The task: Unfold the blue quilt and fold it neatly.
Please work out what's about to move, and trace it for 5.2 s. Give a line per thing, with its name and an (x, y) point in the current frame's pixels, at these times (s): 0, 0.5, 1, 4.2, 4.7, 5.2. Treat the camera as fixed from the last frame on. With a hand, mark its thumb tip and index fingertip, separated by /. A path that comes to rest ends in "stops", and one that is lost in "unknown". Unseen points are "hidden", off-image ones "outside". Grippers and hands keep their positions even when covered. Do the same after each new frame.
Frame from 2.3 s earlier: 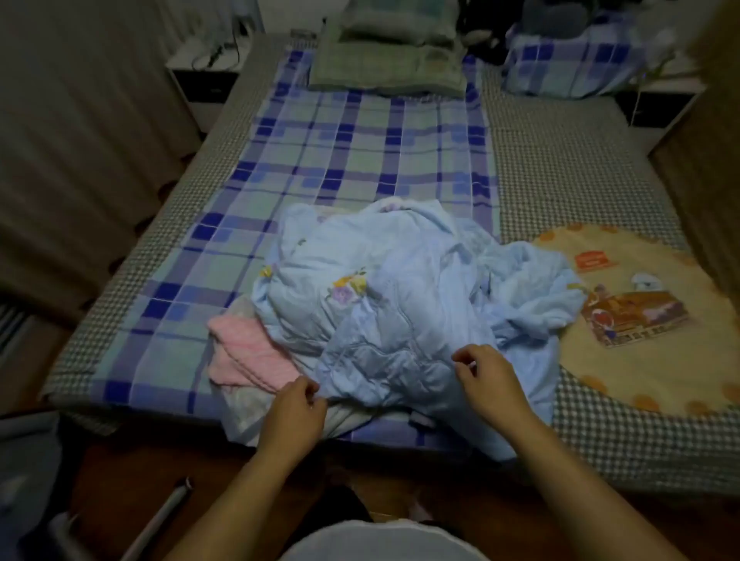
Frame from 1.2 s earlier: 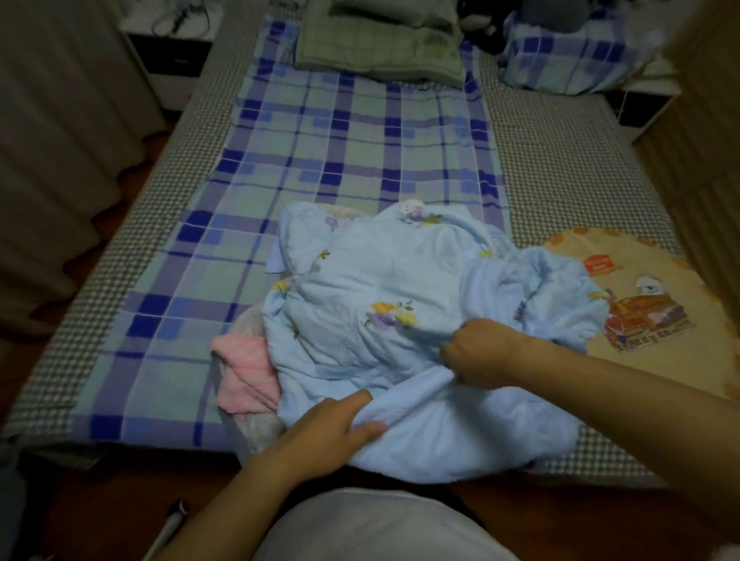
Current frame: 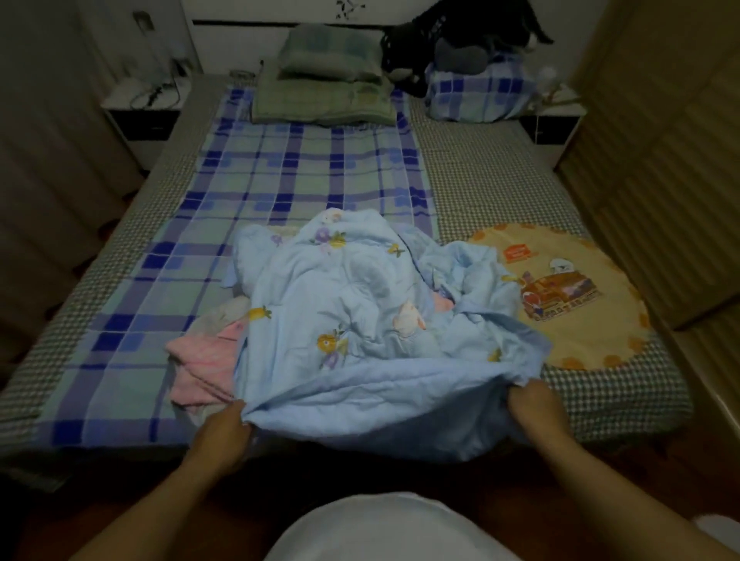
light blue patterned quilt: (382, 335) outside outside outside (312, 461) (311, 439)

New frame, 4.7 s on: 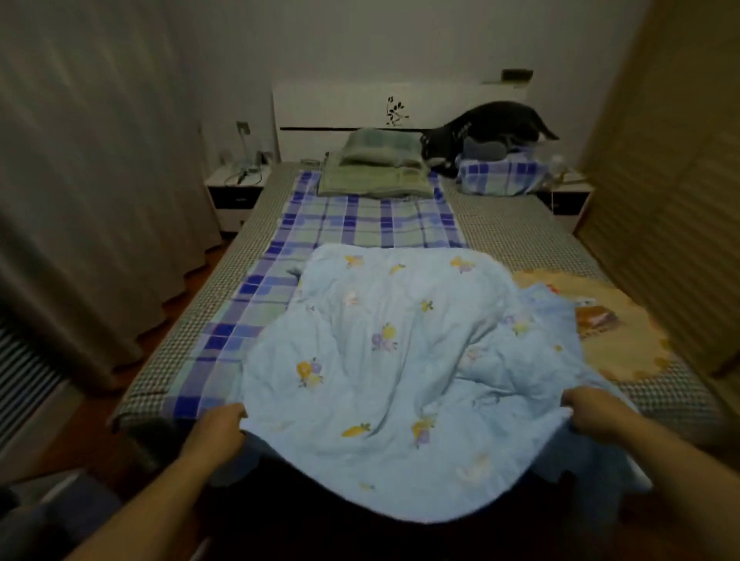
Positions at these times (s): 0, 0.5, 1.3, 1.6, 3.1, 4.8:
light blue patterned quilt: (416, 370) (417, 352) (407, 327) (404, 331) (363, 116) (405, 332)
left hand: (241, 424)/(246, 425) (315, 407)/(317, 413) (305, 452)/(306, 440) (237, 458)/(236, 455) outside (491, 427)/(456, 362)
right hand: (570, 427)/(565, 422) (504, 427)/(507, 403) (530, 305)/(520, 309) (522, 336)/(514, 335) (479, 42)/(495, 69) (561, 338)/(557, 330)

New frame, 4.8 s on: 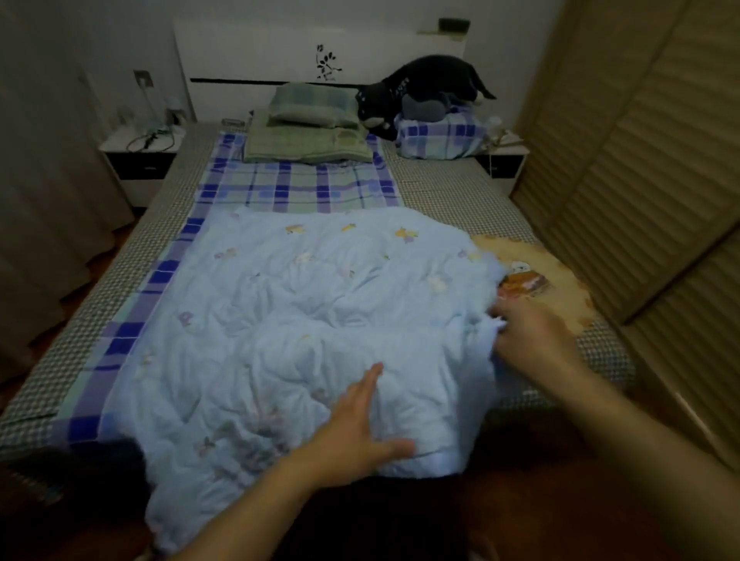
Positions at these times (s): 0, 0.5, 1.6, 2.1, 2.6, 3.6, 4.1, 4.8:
light blue patterned quilt: (318, 335) (406, 294) (522, 210) (486, 263) (488, 317) (440, 259) (472, 243) (470, 248)
left hand: (414, 439)/(378, 363) (460, 347)/(460, 317) (454, 170)/(447, 178) (480, 326)/(478, 328) (510, 424)/(511, 421) (517, 268)/(492, 256) (527, 249)/(525, 254) (532, 257)/(532, 259)
right hand: (488, 330)/(483, 319) (550, 337)/(542, 338) unknown

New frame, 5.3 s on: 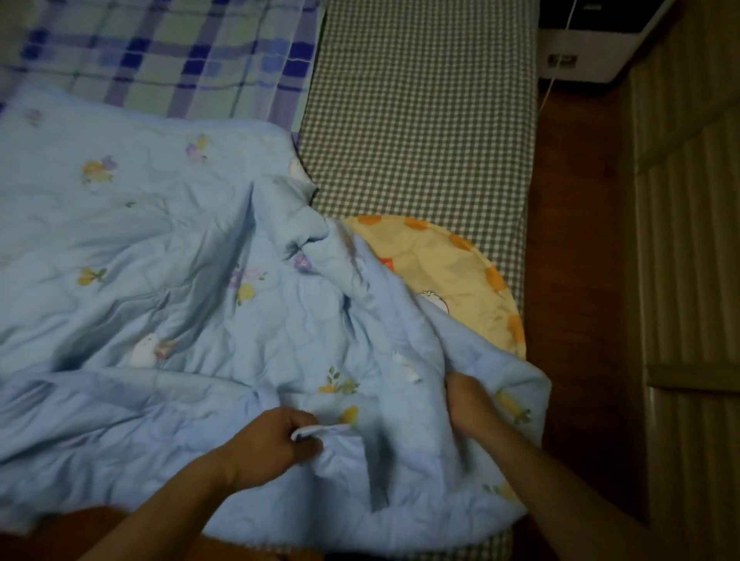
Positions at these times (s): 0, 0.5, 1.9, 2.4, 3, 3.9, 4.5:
light blue patterned quilt: (220, 330) (190, 357) outside outside outside outside outside
left hand: (319, 443)/(303, 452) (283, 489)/(306, 472) outside outside outside unknown
right hand: (440, 394)/(431, 389) (418, 441)/(445, 392) outside outside outside outside outside/(458, 505)

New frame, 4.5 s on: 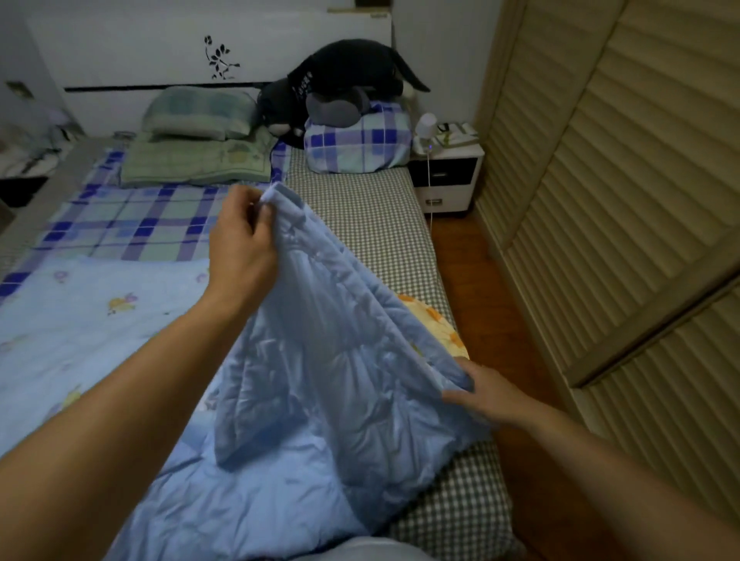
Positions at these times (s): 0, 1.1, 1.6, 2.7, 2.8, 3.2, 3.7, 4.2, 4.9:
light blue patterned quilt: (254, 405) (189, 401) (222, 399) (253, 415) (264, 413) (252, 426) (245, 387) (220, 388) (118, 437)
left hand: (269, 198)/(270, 206) (308, 392)/(316, 385) (343, 415)/(335, 409) (371, 334)/(370, 314) (365, 327)/(353, 328) (357, 359)/(349, 332) (286, 408)/(278, 418) (259, 417)/(250, 435) (236, 414)/(217, 429)
right hand: (434, 390)/(440, 369) (421, 462)/(408, 449) (488, 368)/(488, 361) (443, 292)/(433, 279) (467, 276)/(454, 270) (504, 215)/(501, 223) (542, 168)/(537, 175) (532, 177)/(532, 178) (294, 315)/(292, 290)

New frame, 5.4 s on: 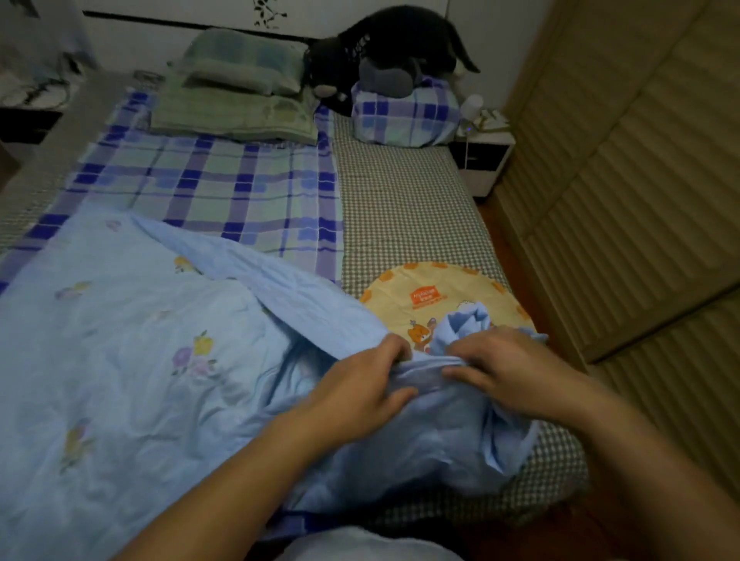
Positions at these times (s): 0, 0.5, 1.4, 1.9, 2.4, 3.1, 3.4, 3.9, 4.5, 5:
light blue patterned quilt: (237, 387) (272, 390) (208, 375) (181, 384) (191, 161) (217, 413) (269, 376) outside (301, 405) (254, 444)
left hand: (415, 387)/(407, 363) (355, 328)/(361, 304) (276, 427)/(240, 440) (67, 369)/(74, 360) outside (193, 551)/(209, 516) (168, 330)/(153, 313) outside (165, 535)/(172, 500) (149, 551)/(162, 509)
right hand: (438, 365)/(453, 376) (540, 220)/(517, 221) (487, 120)/(493, 137) (534, 67)/(525, 90) outside (479, 389)/(516, 410) (520, 264)/(540, 283) outside (517, 461)/(506, 425) (411, 336)/(417, 333)

